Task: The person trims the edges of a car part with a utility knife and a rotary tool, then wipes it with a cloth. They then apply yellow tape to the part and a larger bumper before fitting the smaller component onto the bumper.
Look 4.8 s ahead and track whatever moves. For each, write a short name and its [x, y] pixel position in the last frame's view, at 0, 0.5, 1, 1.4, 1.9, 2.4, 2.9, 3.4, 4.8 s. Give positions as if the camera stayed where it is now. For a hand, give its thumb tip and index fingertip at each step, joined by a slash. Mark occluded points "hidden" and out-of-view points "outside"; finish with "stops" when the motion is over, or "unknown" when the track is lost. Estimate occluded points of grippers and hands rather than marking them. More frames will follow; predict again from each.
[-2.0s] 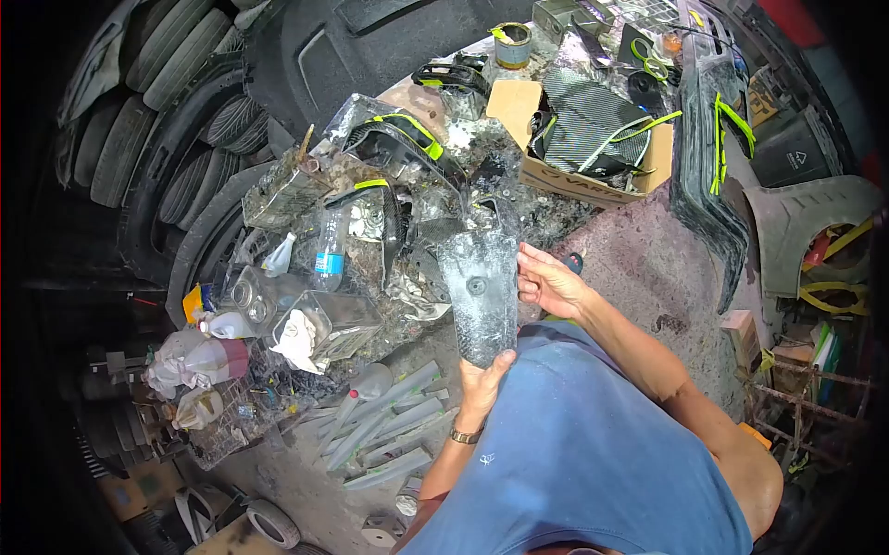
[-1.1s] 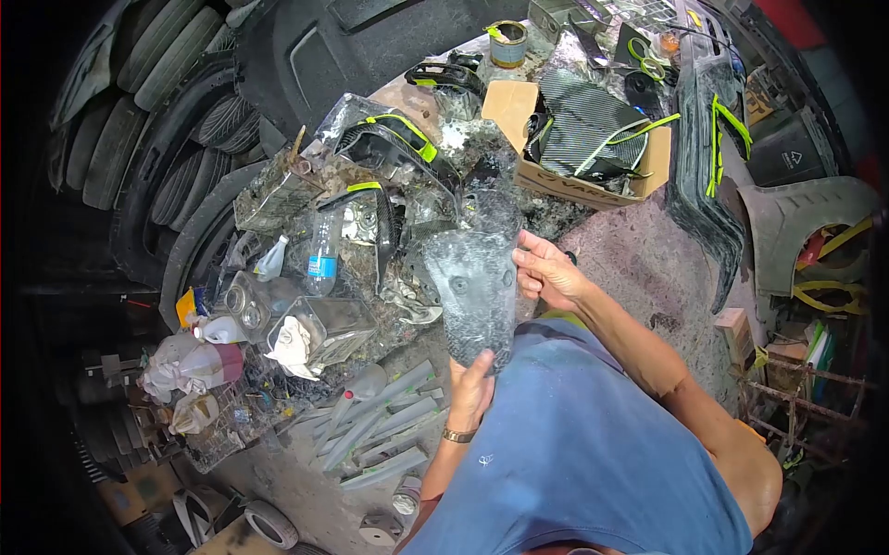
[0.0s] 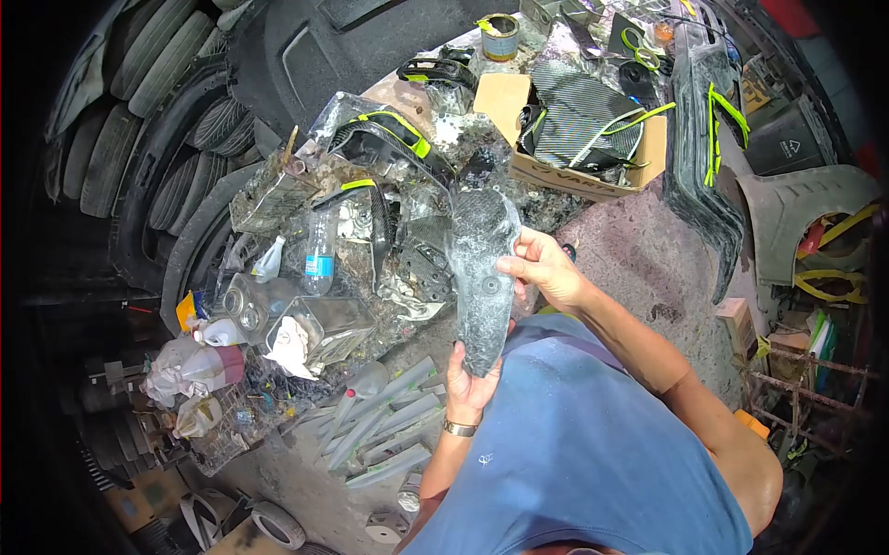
dusty gray carbon-fiber car part: [483, 280] [473, 284] [479, 289] [481, 291] [490, 302] [494, 312] [492, 314] [479, 290] [560, 193]
left hand: [456, 347]/[479, 320] [510, 347]/[493, 320] [531, 353]/[514, 334] [534, 356]/[516, 337] [458, 329]/[432, 298] [469, 321]/[430, 285] [467, 320]/[431, 286] [461, 311]/[436, 287] [563, 228]/[531, 231]
right hand: [498, 262]/[492, 249] [505, 249]/[500, 256] [507, 248]/[490, 257] [511, 252]/[489, 249] [516, 259]/[503, 260] [517, 273]/[524, 275] [515, 278]/[521, 277] [507, 266]/[493, 247] [643, 66]/[637, 63]

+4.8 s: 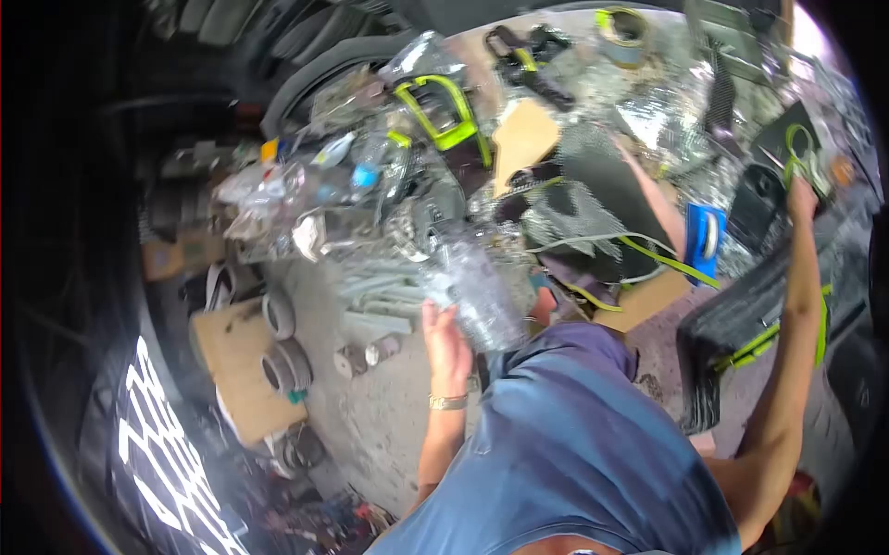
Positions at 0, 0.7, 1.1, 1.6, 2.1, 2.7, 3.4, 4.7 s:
dusty gray carbon-fiber car part: [469, 284] [483, 262] [499, 244] [502, 232] [494, 240] stops
roll of yellow tape: [796, 172] [720, 296] [487, 324] [482, 304] [467, 293] [450, 289] [455, 304] [764, 213]
short strip of yellow tape: hidden hidden hidden hidden hidden hidden [439, 290] [478, 299]
left hand: [453, 309]/[437, 290] [470, 282]/[462, 275] [484, 265]/[482, 252] [491, 256]/[487, 252] [474, 261]/[474, 270] [430, 296]/[430, 289] [431, 282]/[432, 281] [458, 308]/[464, 302]
right hand: [794, 182]/[792, 172] [724, 334]/[733, 304] [473, 351]/[473, 337] [463, 337]/[468, 310] [455, 320]/[453, 309] [439, 314]/[440, 302] [448, 300]/[450, 296] [763, 225]/[769, 210]

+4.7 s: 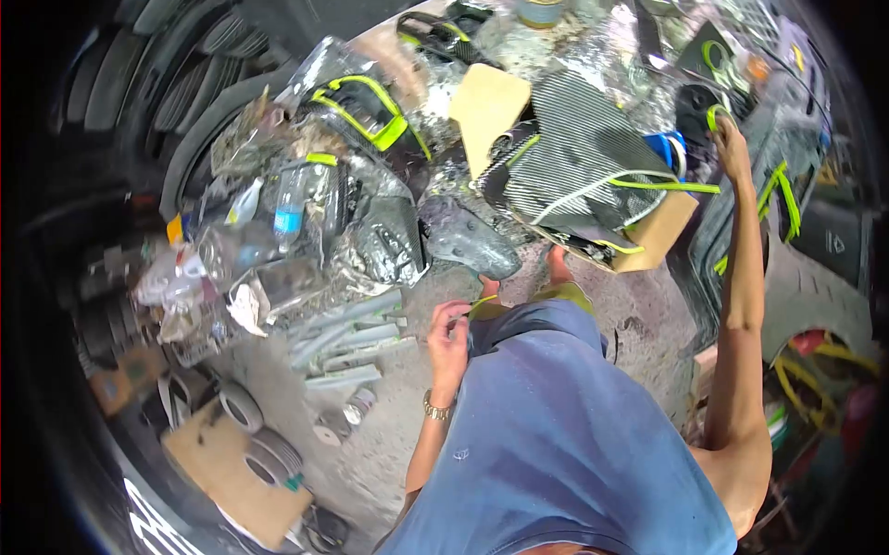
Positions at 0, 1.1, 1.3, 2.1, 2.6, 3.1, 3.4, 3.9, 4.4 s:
dusty gray carbon-fiber car part: [468, 237] [468, 237] [469, 237] [461, 301] [453, 313] [435, 315] [430, 314] [422, 321] [433, 330]
roll of yellow tape: [717, 119] [690, 128] stops
short strip of yellow tape: [481, 301] [506, 266] [534, 243] [520, 283] [452, 350] [426, 356] [423, 356] [419, 365] [426, 355]
left hand: [462, 320]/[467, 310] [437, 275]/[416, 251] [439, 248]/[424, 226] [403, 329]/[397, 294] [395, 312]/[400, 276] [423, 364]/[397, 296] [427, 364]/[388, 304] [420, 364]/[376, 322] [413, 361]/[369, 319]
right hand: [715, 132]/[716, 117] [510, 277]/[512, 274] [528, 265]/[533, 253] [517, 339]/[526, 292] [471, 358]/[473, 347] [445, 366]/[448, 359] [440, 369]/[445, 363] [432, 376]/[441, 372] [496, 352]/[514, 338]

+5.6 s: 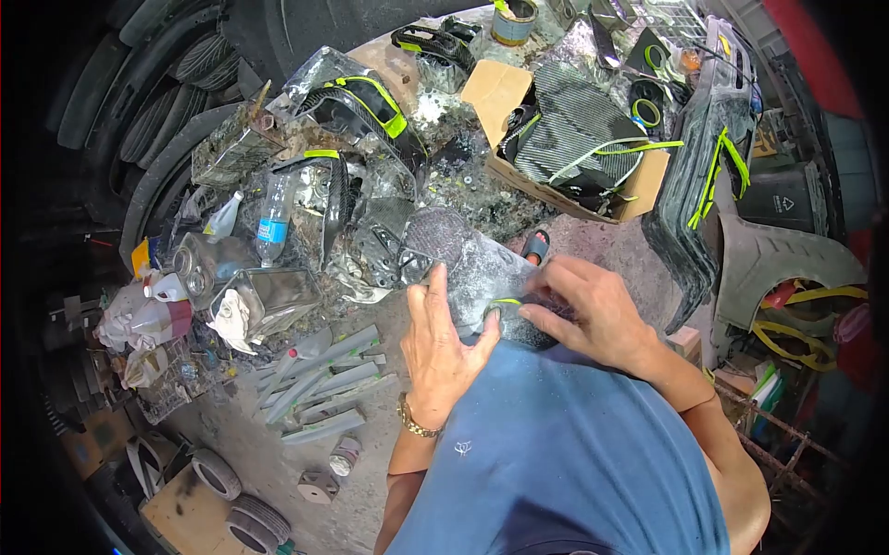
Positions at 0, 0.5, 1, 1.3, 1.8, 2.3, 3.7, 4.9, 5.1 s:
dusty gray carbon-fiber car part: [479, 275] [477, 281] [474, 280] [475, 275] [473, 266] [474, 264] [487, 235] [474, 237] [473, 239]
short strip of yellow tape: [506, 301] [502, 303] [491, 308] [492, 305] [492, 296] [496, 293] [476, 257] stops
left hand: [489, 318]/[435, 264] [465, 326]/[427, 265] [482, 320]/[427, 268] [484, 319]/[431, 263] [489, 302]/[436, 254] [489, 297]/[437, 259] [486, 278]/[479, 263] [458, 269]/[451, 258] [463, 272]/[456, 265]
right hand: [528, 314]/[543, 298] [522, 314]/[529, 312] [515, 318]/[523, 314] [513, 314]/[521, 308] [511, 306]/[521, 303] [517, 312]/[516, 301] [527, 246]/[494, 231] unknown

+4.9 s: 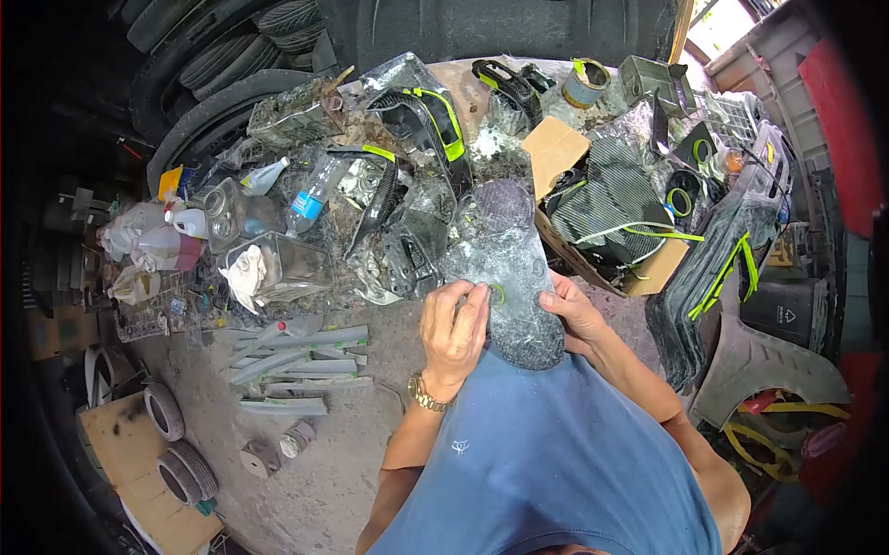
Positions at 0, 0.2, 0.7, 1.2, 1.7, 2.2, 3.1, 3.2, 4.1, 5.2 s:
dusty gray carbon-fiber car part: [506, 273] [505, 275] [501, 280] [497, 280] [501, 274] [501, 269] [499, 262] [494, 265] [499, 271] [452, 271]
short strip of yellow tape: [499, 293] [499, 295] [493, 301] [490, 298] [491, 294] [487, 287] [489, 288] [489, 284] [497, 294] [471, 296]
left hand: [483, 297]/[482, 286] [487, 300]/[485, 292] [483, 304]/[476, 301] [479, 300]/[472, 300] [481, 292]/[467, 292] [501, 325]/[487, 293] [466, 297]/[405, 251] [475, 296]/[417, 240] [441, 298]/[424, 248] [437, 302]/[460, 297]

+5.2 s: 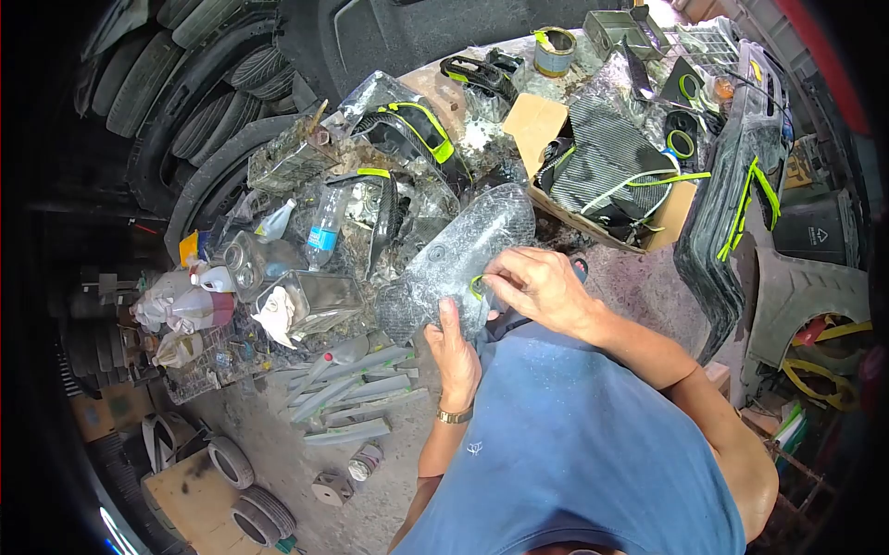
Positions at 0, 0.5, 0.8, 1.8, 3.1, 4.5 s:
dusty gray carbon-fiber car part: [453, 266] [447, 267] [448, 272] [440, 279] [432, 284] [434, 292]
short strip of yellow tape: [475, 286] [476, 286] [467, 301] [460, 308] [451, 313] [452, 328]
left hand: [444, 299]/[468, 290] [431, 308]/[458, 295] [426, 319]/[447, 298] [423, 329]/[441, 312] [416, 336]/[435, 315] [416, 348]/[434, 325]
right hand: [493, 283]/[497, 273] [496, 289]/[501, 289] [484, 302]/[487, 294] [468, 305]/[482, 306] [467, 328]/[466, 317] [472, 344]/[463, 328]

